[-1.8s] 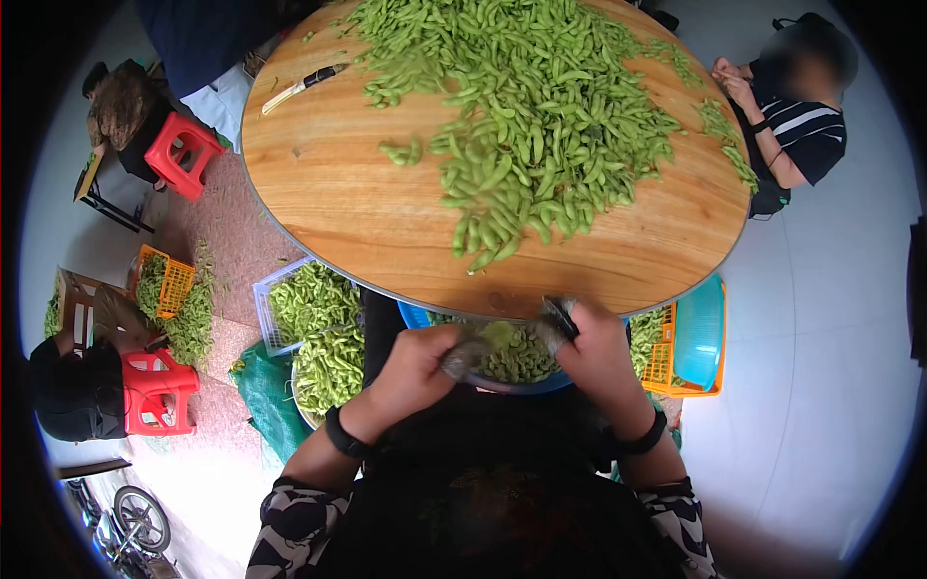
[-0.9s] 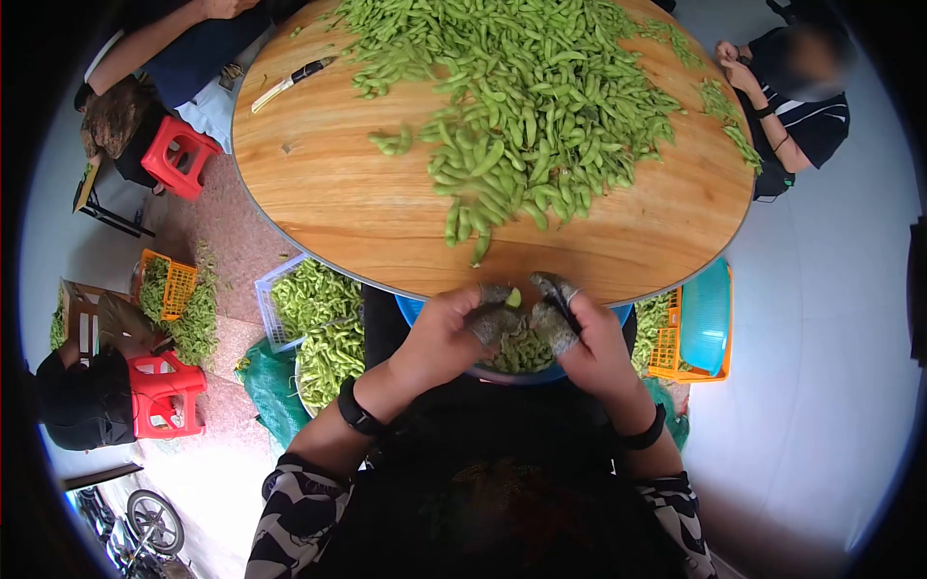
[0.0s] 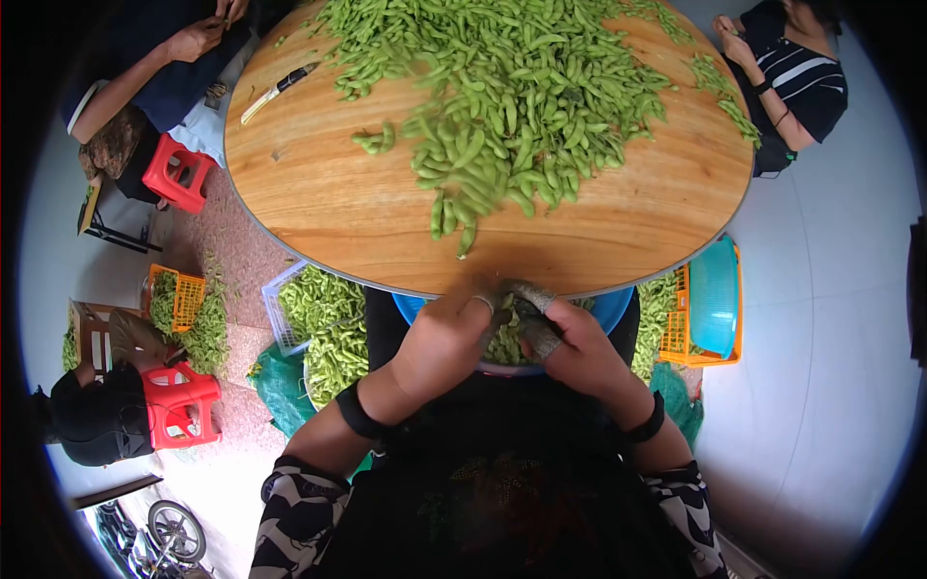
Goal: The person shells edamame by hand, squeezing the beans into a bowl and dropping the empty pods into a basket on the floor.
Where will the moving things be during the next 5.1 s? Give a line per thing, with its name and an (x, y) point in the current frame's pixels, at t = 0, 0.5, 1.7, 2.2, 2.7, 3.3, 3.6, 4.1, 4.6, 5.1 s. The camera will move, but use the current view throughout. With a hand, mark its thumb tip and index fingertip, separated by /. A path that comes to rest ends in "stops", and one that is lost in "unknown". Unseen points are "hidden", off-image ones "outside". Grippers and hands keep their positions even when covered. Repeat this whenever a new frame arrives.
small black-handled knife: hidden hidden (538, 202) (557, 287) (534, 312) (527, 318) (540, 322) (525, 320) (531, 307) (490, 222)
green edamame pod: hidden hidden hidden (512, 267) (515, 305) (506, 304) (514, 316) (506, 325) hidden hidden
left hand: (499, 317)/(496, 305) (497, 314)/(496, 309) (380, 363)/(381, 343) (509, 295)/(520, 284) (501, 330)/(500, 323) (499, 335)/(495, 339) (499, 341)/(510, 341) (493, 359)/(499, 348) (448, 343)/(456, 338) (354, 358)/(342, 326)
right hand: (534, 336)/(513, 307) (531, 337)/(513, 308) (527, 226)/(545, 207) (544, 314)/(542, 269) (538, 333)/(514, 310) (542, 342)/(519, 316) (534, 335)/(533, 307) (528, 343)/(517, 309) (524, 327)/(522, 292) (475, 238)/(482, 209)

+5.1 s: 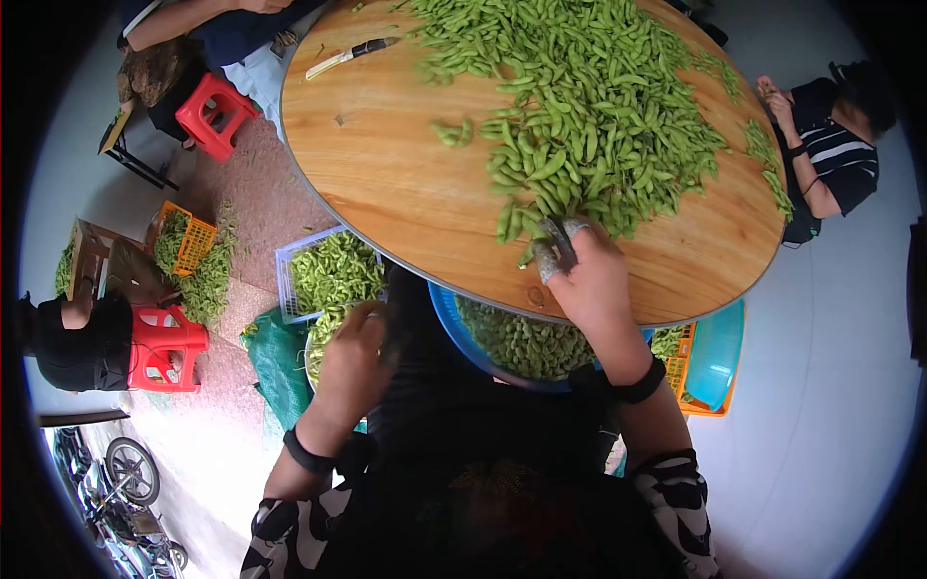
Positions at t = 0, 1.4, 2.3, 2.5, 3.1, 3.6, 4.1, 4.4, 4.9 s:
small black-handled knife: (561, 242) (571, 320) (568, 343) (569, 323) (581, 315) (572, 322) (579, 327) (581, 324) (601, 334)
green edamame pod: hidden (554, 314) (530, 337) (412, 344) hidden hidden hidden hidden hidden
green edamame pod: (527, 255) (527, 255) (527, 255) (527, 255) (550, 294) (548, 306) (555, 317) (557, 315) (562, 332)
left hand: (391, 345)/(386, 310) (541, 328)/(536, 326) (503, 367)/(507, 356) (393, 360)/(394, 351) (551, 318)/(561, 315) (534, 338)/(544, 325) (536, 340)/(541, 345) (534, 330)/(546, 309) (552, 352)/(553, 348)
right hand: (543, 253)/(556, 228) (571, 345)/(555, 306) (561, 364)/(571, 343) (567, 337)/(578, 324) (556, 333)/(578, 292) (569, 354)/(563, 308) (582, 351)/(551, 331) (574, 349)/(562, 312) (582, 345)/(588, 309)

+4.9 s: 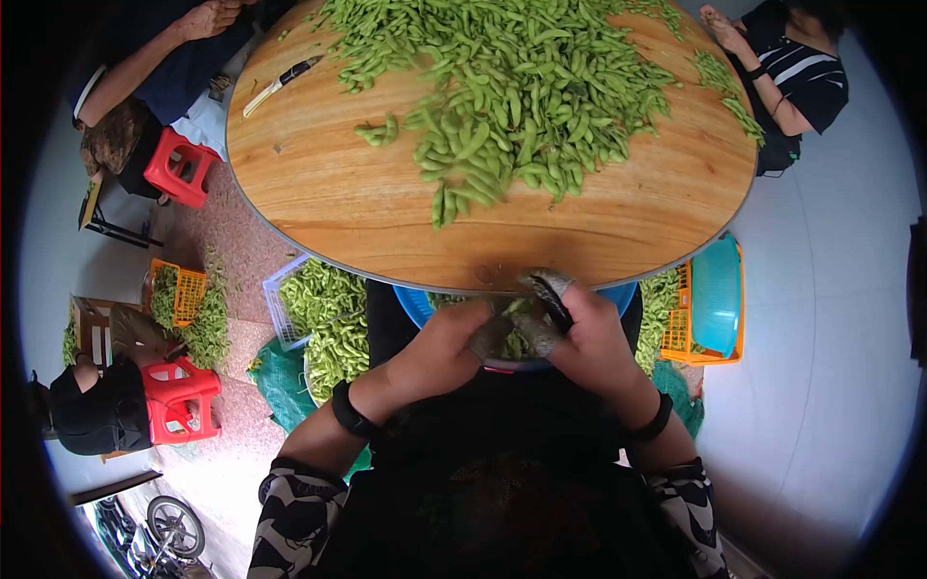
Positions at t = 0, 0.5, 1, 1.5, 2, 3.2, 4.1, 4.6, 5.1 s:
small black-handled knife: (552, 301) (524, 318) (520, 316) (519, 217) (530, 283) (525, 289) (559, 302) (532, 311) (536, 315)
green edamame pod: hidden hidden hidden hidden (485, 244) (504, 282) (509, 296) (498, 331) hidden
left hand: (504, 329)/(506, 326) (484, 339)/(494, 329) (482, 355)/(494, 336) (340, 372)/(340, 343) (472, 291)/(490, 269) (486, 303)/(489, 288) (491, 331)/(503, 336) (461, 360)/(477, 350) (488, 354)/(496, 344)
right hand: (534, 316)/(531, 277) (522, 335)/(516, 301) (524, 339)/(533, 321) (512, 238)/(517, 212) (505, 292)/(516, 273) (525, 323)/(504, 286) (534, 330)/(530, 294) (529, 341)/(530, 312) (509, 352)/(508, 332)

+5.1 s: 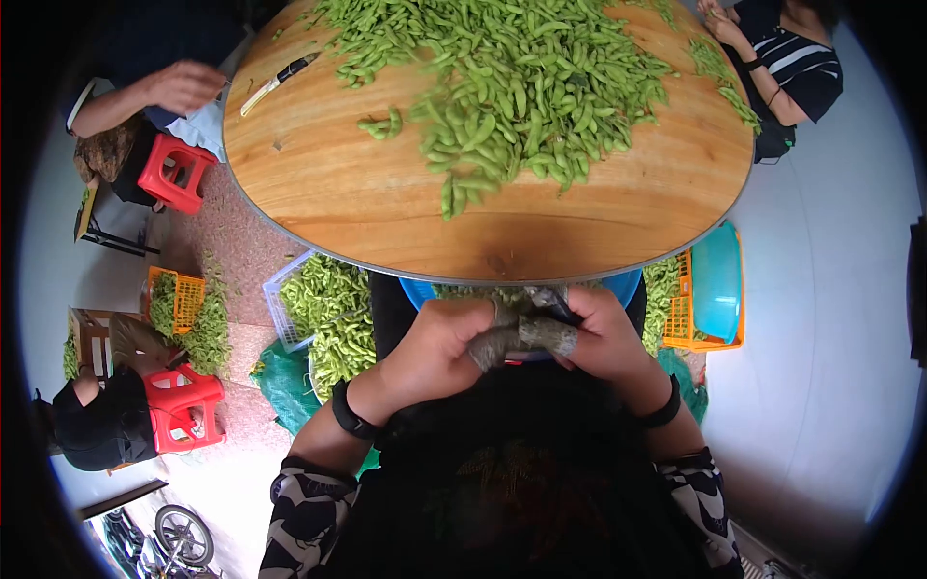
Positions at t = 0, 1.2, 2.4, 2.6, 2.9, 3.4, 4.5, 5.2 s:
small black-handled knife: (553, 301) (540, 280) (522, 277) (525, 278) (531, 272) (553, 281) (478, 178) (543, 269)
green edamame pod: hidden (503, 275) (504, 271) (507, 270) (506, 269) (523, 282) hidden hidden
left hand: (507, 341)/(515, 331) (493, 268)/(494, 282) (491, 298)/(494, 285) (497, 297)/(507, 298) (491, 293)/(488, 280) (500, 310)/(507, 320) (378, 345)/(373, 323) (494, 276)/(502, 271)
right hand: (527, 339)/(525, 319) (533, 280)/(528, 252) (526, 306)/(499, 279) (530, 309)/(504, 276) (535, 293)/(514, 252) (533, 302)/(535, 246) (488, 211)/(491, 182) (534, 287)/(527, 247)

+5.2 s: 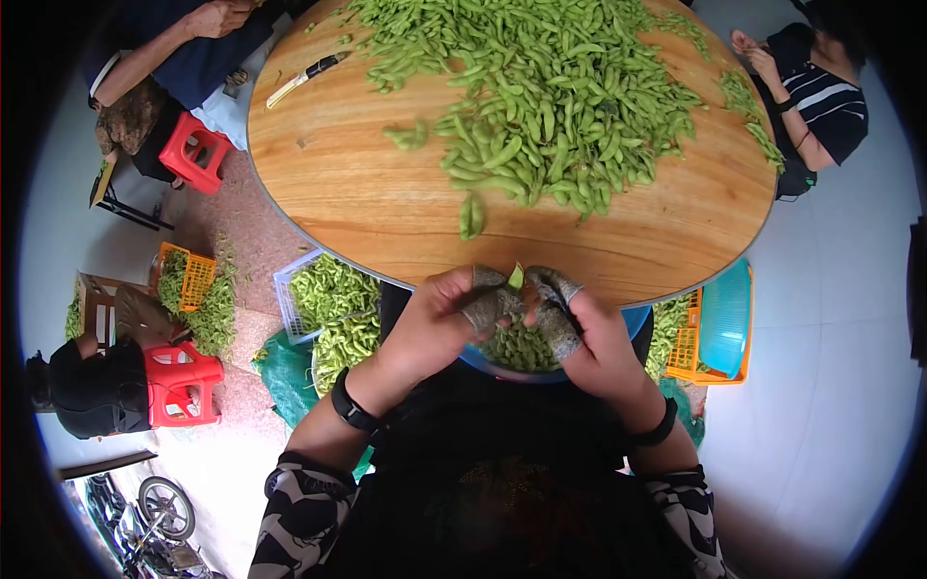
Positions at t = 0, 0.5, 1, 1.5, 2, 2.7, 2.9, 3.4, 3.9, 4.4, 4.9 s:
small black-handled knife: (555, 301) (542, 322) (559, 289) (568, 309) (558, 326) (577, 311) (571, 302) (574, 325) (581, 318) (559, 309) (547, 307)
green edamame pod: (516, 278) (523, 317) (532, 319) (532, 312) (528, 321) (526, 323) (528, 325) (522, 318) (517, 309) (511, 301) (514, 302)
left hand: (505, 304)/(514, 300) (511, 333)/(516, 325) (521, 331)/(530, 344) (525, 336)/(528, 330) (520, 333)/(529, 343) (531, 354)/(535, 359) (523, 346)/(525, 336) (515, 353)/(515, 351) (506, 342)/(511, 346) (501, 327)/(512, 295) (511, 336)/(518, 280)
right hand: (544, 318)/(542, 278) (544, 342)/(518, 319) (548, 309)/(538, 317) (550, 329)/(552, 305) (536, 346)/(550, 324) (543, 335)/(532, 315) (542, 323)/(536, 313) (542, 348)/(541, 333) (555, 334)/(555, 313) (535, 335)/(533, 317) (524, 333)/(529, 318)

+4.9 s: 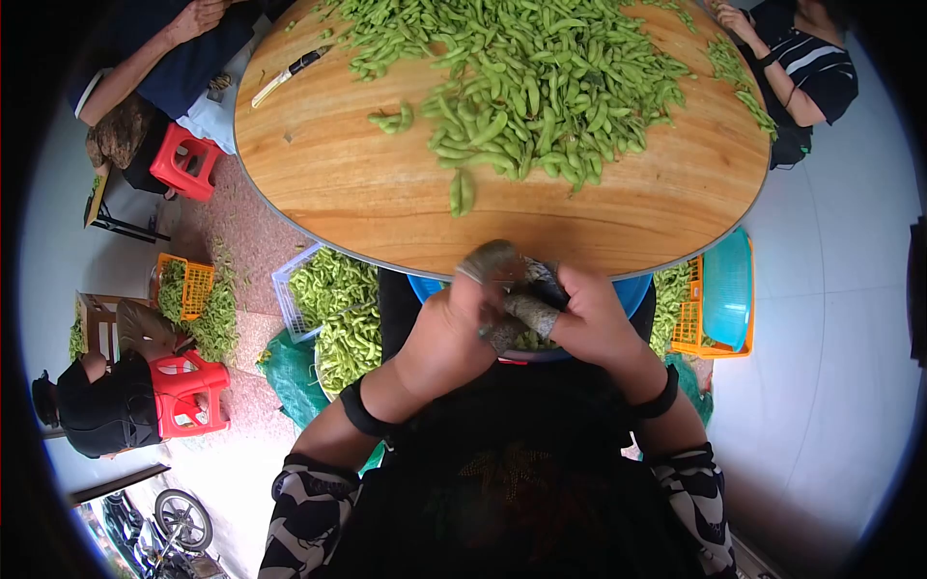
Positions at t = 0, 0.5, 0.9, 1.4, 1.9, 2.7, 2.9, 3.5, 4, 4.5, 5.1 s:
small black-handled knife: (543, 279) (558, 281) (542, 288) (534, 281) (539, 293) (555, 289) (542, 298) (518, 169) (561, 249) (558, 261) (540, 278)
green edamame pod: (508, 276) (511, 277) (514, 278) (513, 274) (515, 290) (517, 296) (513, 307) hidden hidden hidden hidden
green edamame pod: hidden hidden hidden hidden hidden hidden hidden hidden (511, 222) (540, 268) (522, 271)
left hand: (508, 310)/(510, 251) (509, 316)/(521, 297) (501, 304)/(505, 291) (509, 299)/(508, 286) (513, 301)/(512, 290) (498, 319)/(508, 314) (487, 328)/(501, 319) (414, 330)/(413, 308) (513, 257)/(527, 249) (519, 291)/(532, 279) (513, 293)/(516, 282)
right hand: (522, 308)/(525, 292) (538, 304)/(533, 272) (548, 324)/(528, 281) (530, 306)/(510, 279) (541, 319)/(525, 308) (536, 308)/(533, 267) (546, 322)/(543, 287) (523, 192)/(533, 178) (549, 273)/(544, 228) (554, 289)/(537, 236) (546, 298)/(530, 256)

